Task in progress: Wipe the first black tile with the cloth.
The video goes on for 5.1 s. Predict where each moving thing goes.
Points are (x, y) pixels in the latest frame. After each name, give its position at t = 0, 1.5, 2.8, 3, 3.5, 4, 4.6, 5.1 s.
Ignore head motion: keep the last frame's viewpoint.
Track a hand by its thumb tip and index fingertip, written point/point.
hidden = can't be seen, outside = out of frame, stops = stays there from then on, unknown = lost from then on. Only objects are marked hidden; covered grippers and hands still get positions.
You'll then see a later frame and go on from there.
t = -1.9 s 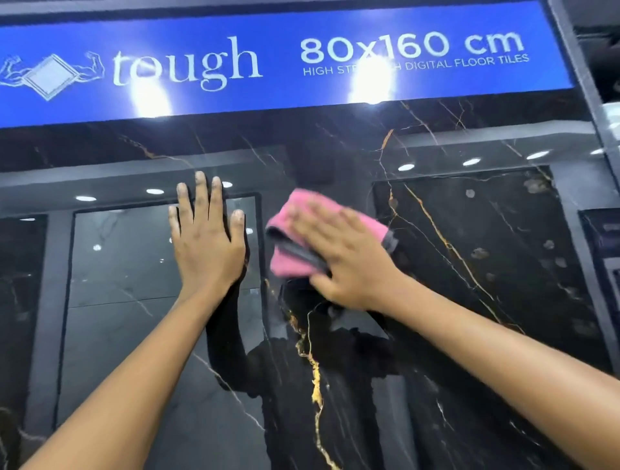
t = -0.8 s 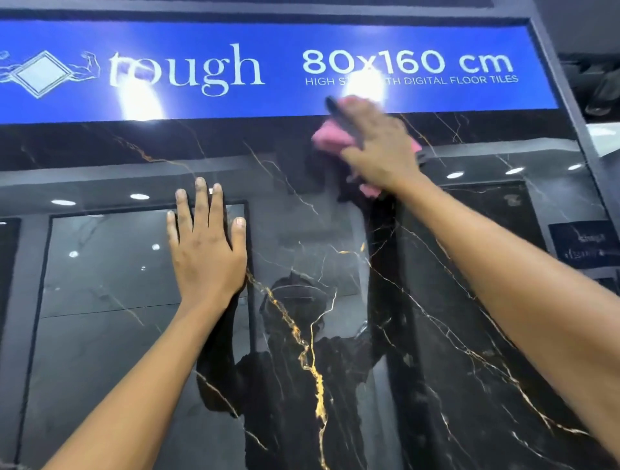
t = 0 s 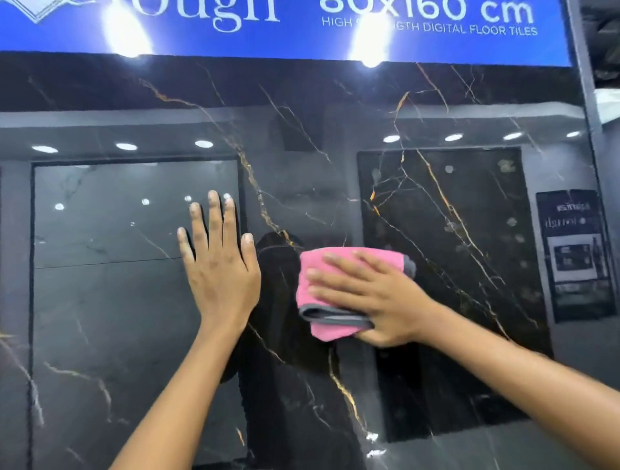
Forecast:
pink cloth with grey trim: (349, 289) (323, 349) (430, 281) (381, 393) (421, 364) (382, 336) (414, 437) outside
left hand: (241, 236)/(220, 200) (239, 238)/(223, 203) (258, 348)/(238, 312) (259, 346)/(239, 309) outside/(220, 432) outside/(222, 433) outside/(226, 436) outside
right hand: (350, 306)/(314, 273) (322, 388)/(279, 347) (419, 299)/(413, 251) (374, 454)/(343, 400) (412, 398)/(405, 347) (362, 393)/(351, 345) outside/(381, 448) outside/(320, 464)

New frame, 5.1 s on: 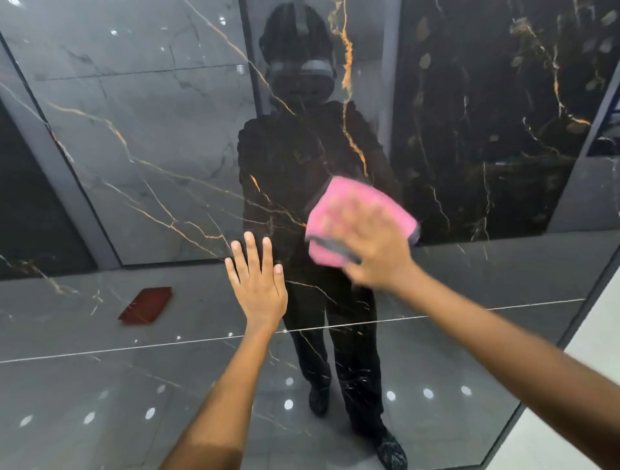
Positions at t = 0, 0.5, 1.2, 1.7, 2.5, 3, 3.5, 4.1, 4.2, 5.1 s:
pink cloth with grey trim: (356, 222) (363, 211) (392, 328) (373, 290) (525, 42) (477, 123) (467, 253) (499, 231) (567, 154) (595, 24)
left hand: (271, 260)/(255, 230) (272, 262)/(257, 234) (273, 263)/(258, 235) (284, 246)/(267, 219) (339, 109)/(318, 60) (334, 112)/(313, 64) (391, 223)/(382, 191) (384, 224)/(372, 194) (384, 225)/(373, 196) (420, 46)/outside
right hand: (346, 246)/(327, 212) (348, 262)/(326, 229) (397, 345)/(358, 331) (381, 297)/(343, 270) (526, 59)/outside (465, 147)/(445, 106) (481, 248)/(450, 226) (501, 230)/(491, 202) (538, 181)/(549, 135) (594, 29)/outside

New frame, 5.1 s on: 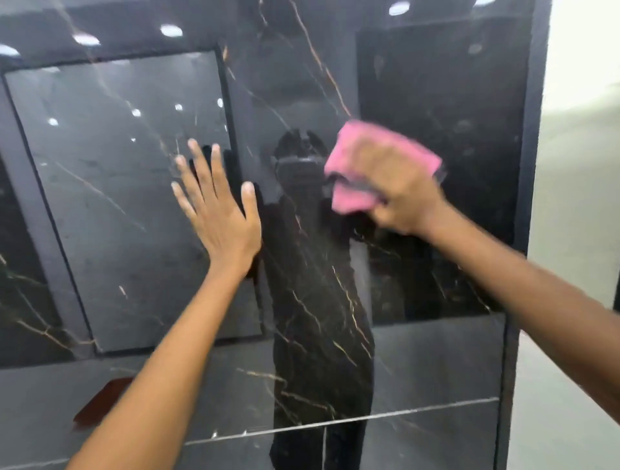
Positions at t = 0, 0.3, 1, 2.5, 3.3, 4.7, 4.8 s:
pink cloth with grey trim: (380, 167) (323, 247) (382, 41) outside outside (427, 60) (445, 18)
left hand: (247, 186)/(214, 151) (248, 181)/(216, 145) (217, 31)/outside (229, 5)/outside outside outside outside
right hand: (384, 169)/(368, 133) (321, 259)/(293, 236) (384, 50)/outside outside outside (419, 94)/(394, 39) (442, 27)/outside

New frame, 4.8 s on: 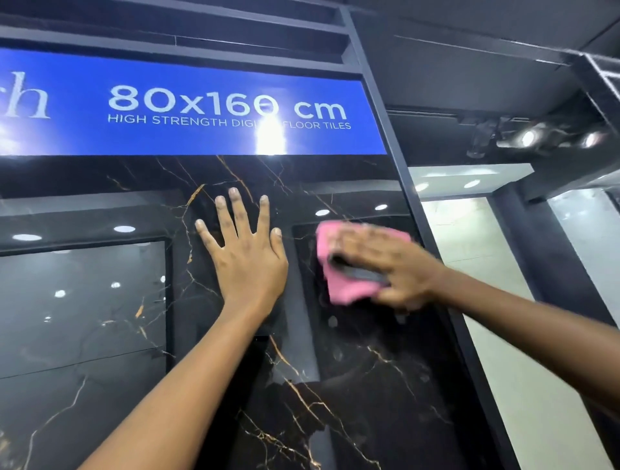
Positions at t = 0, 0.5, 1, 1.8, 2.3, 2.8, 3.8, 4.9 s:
pink cloth with grey trim: (360, 260) (354, 326) (426, 376) (419, 247) (397, 248) (378, 269) (397, 365) (461, 467)
left hand: (272, 231)/(257, 198) (257, 214)/(245, 188) (291, 314)/(264, 279) (287, 318)/(265, 281) (241, 408)/(206, 366) (239, 422)/(211, 375) (244, 425)/(223, 374) outside
right hand: (360, 265)/(335, 221) (363, 358)/(320, 314) (422, 412)/(392, 347) (403, 275)/(399, 224) (381, 261)/(384, 209) (362, 297)/(352, 242) (402, 392)/(373, 340) outside/(441, 423)

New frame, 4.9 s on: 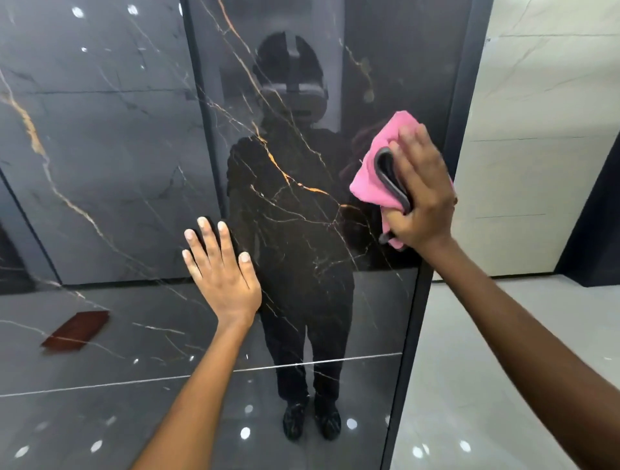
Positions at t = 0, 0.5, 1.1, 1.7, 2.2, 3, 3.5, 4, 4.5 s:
pink cloth with grey trim: (397, 174) (360, 183) (292, 258) (370, 332) (360, 339) (113, 364) (49, 352) outside outside
left hand: (238, 247)/(214, 218) (207, 278)/(184, 252) (205, 291)/(184, 263) (185, 307)/(161, 289) (184, 314)/(161, 296) (27, 349)/(7, 324) (10, 357)/outside outside outside
right hand: (391, 180)/(397, 140) (340, 219)/(335, 177) (287, 301)/(261, 278) (332, 349)/(355, 308) (336, 349)/(367, 312) (103, 377)/(99, 337) (41, 365)/(26, 331) outside outside

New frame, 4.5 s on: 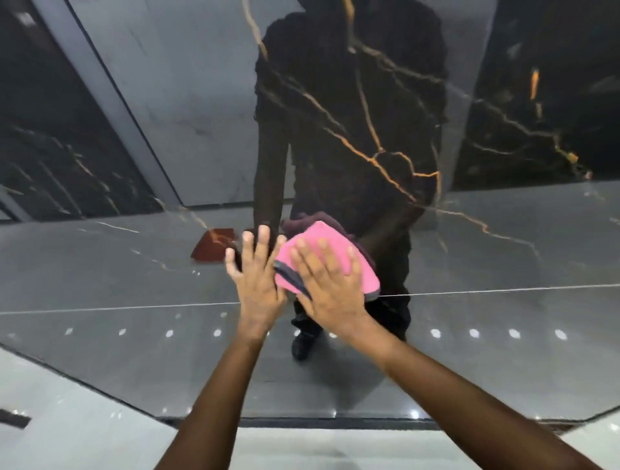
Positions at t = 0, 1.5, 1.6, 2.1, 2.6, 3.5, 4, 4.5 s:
pink cloth with grey trim: (325, 260) (120, 272) (163, 271) (92, 277) (3, 241) outside outside (18, 305)
left hand: (275, 260)/(271, 229) (63, 256)/(18, 225) (63, 257)/(18, 226) outside outside outside outside outside
right hand: (302, 277)/(305, 238) (114, 286)/(87, 258) (155, 288)/(142, 258) (97, 285)/(71, 256) (17, 247)/outside outside (6, 309)/outside (23, 309)/outside

